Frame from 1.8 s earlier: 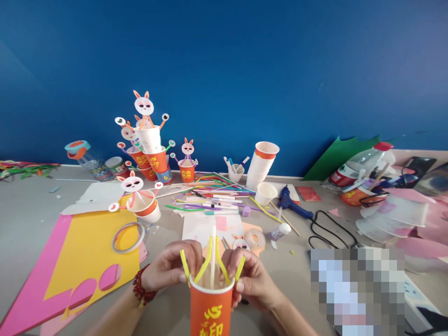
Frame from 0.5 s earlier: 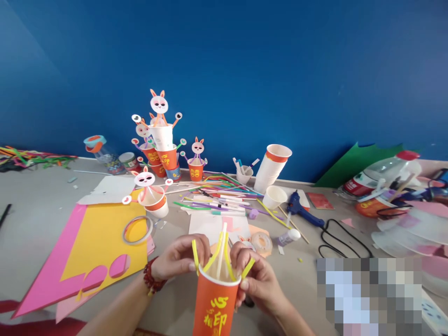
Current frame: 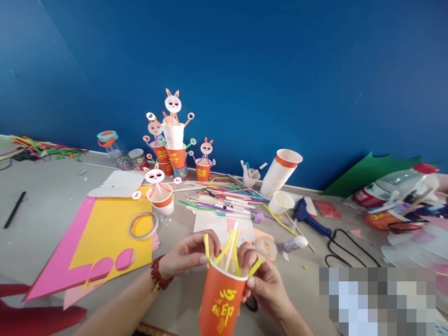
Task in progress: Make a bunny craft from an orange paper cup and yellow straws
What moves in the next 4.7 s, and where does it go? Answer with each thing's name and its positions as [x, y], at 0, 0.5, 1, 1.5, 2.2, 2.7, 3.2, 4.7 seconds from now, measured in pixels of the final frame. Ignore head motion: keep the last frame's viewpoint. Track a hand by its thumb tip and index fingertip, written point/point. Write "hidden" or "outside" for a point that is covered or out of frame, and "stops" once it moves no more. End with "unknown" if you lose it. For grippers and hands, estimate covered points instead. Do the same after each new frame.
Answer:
orange paper cup with yellow straws: [223, 294] [214, 275] [220, 252] [223, 252] [218, 249] [219, 248] [218, 247] [218, 245]
left hand: [207, 260]/[208, 262] [209, 242]/[212, 242] [211, 236]/[213, 234] [212, 246]/[218, 229] [225, 263]/[217, 228] [227, 268]/[216, 227] [223, 260]/[214, 225] [222, 257]/[211, 224]
right hand: [248, 282]/[247, 273] [241, 282]/[241, 276] [232, 268]/[230, 270] [233, 270]/[230, 270] [234, 268]/[234, 265] [236, 266]/[238, 267] [233, 265]/[237, 267] [236, 268]/[237, 258]

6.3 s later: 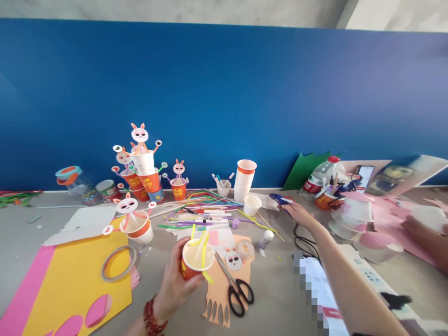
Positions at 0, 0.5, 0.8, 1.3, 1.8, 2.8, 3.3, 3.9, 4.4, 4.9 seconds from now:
blue hot glue gun: [282, 201] [313, 204] [261, 273] [245, 277] [244, 279] [244, 279] [247, 279] [248, 278] [262, 270] [295, 199]
right hand: [284, 203]/[281, 204] [298, 218]/[296, 218] [258, 282]/[255, 284] [241, 290]/[244, 295] [243, 289]/[247, 294] [243, 288]/[246, 293] [244, 288]/[253, 297] [245, 289]/[251, 297] [252, 281]/[251, 285] [286, 206]/[288, 202]

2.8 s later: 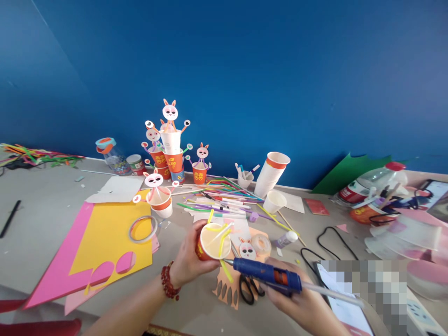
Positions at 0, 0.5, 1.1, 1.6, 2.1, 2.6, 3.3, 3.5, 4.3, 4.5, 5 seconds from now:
blue hot glue gun: [270, 275] [272, 276] [273, 276] [290, 272] [331, 205] [300, 211] [303, 214] stops
right hand: [260, 281]/[262, 287] [261, 282]/[270, 292] [262, 283]/[269, 292] [273, 279]/[269, 281] [318, 210]/[320, 207] [309, 219]/[308, 209] [226, 259]/[224, 248] [226, 260]/[224, 248] [229, 264]/[227, 255] stops

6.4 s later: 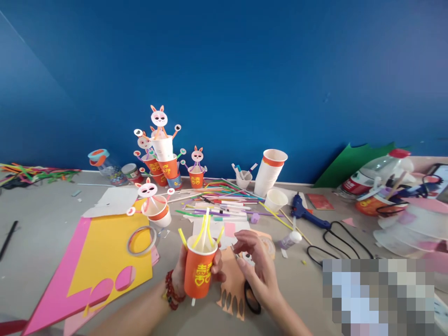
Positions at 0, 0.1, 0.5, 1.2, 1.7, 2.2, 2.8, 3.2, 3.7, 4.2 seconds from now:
orange paper cup with yellow straws: [199, 267] [199, 265] [200, 267] [190, 239] [199, 245] [199, 247] [195, 242] [193, 247] [204, 251] [208, 238]
paper bunny face cutout: [246, 256] [246, 256] [246, 256] [246, 256] [246, 256] [246, 256] [246, 256] [246, 256] [247, 252] [234, 209]
small pink paper square: [229, 229] [229, 229] [229, 229] [229, 229] [228, 227] [233, 233] [234, 238] stops
left hand: [184, 243]/[216, 249] [185, 242]/[216, 249] [188, 241]/[219, 251] [182, 225]/[198, 217] [193, 229]/[209, 231] [190, 229]/[210, 234] [188, 223]/[202, 228] [180, 224]/[204, 226] [200, 239]/[212, 233] [217, 246]/[202, 220]
right hand: [242, 255]/[238, 239] [241, 253]/[237, 238] [240, 249]/[236, 235] [248, 234]/[245, 235] [234, 234]/[230, 229] [237, 232]/[233, 223] [251, 247]/[245, 244] [254, 253]/[248, 245] [253, 250]/[250, 249] [242, 211]/[244, 206]

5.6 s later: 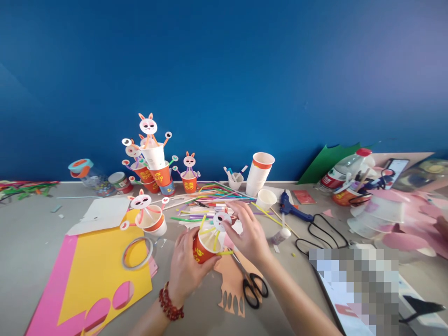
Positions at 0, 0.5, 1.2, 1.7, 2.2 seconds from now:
paper bunny face cutout: [222, 219] [222, 220] [224, 221] [225, 220] [236, 232]
right hand: [229, 219]/[224, 206] [228, 220]/[222, 223] [224, 224]/[225, 203] [224, 225]/[226, 201] [238, 233]/[237, 214]

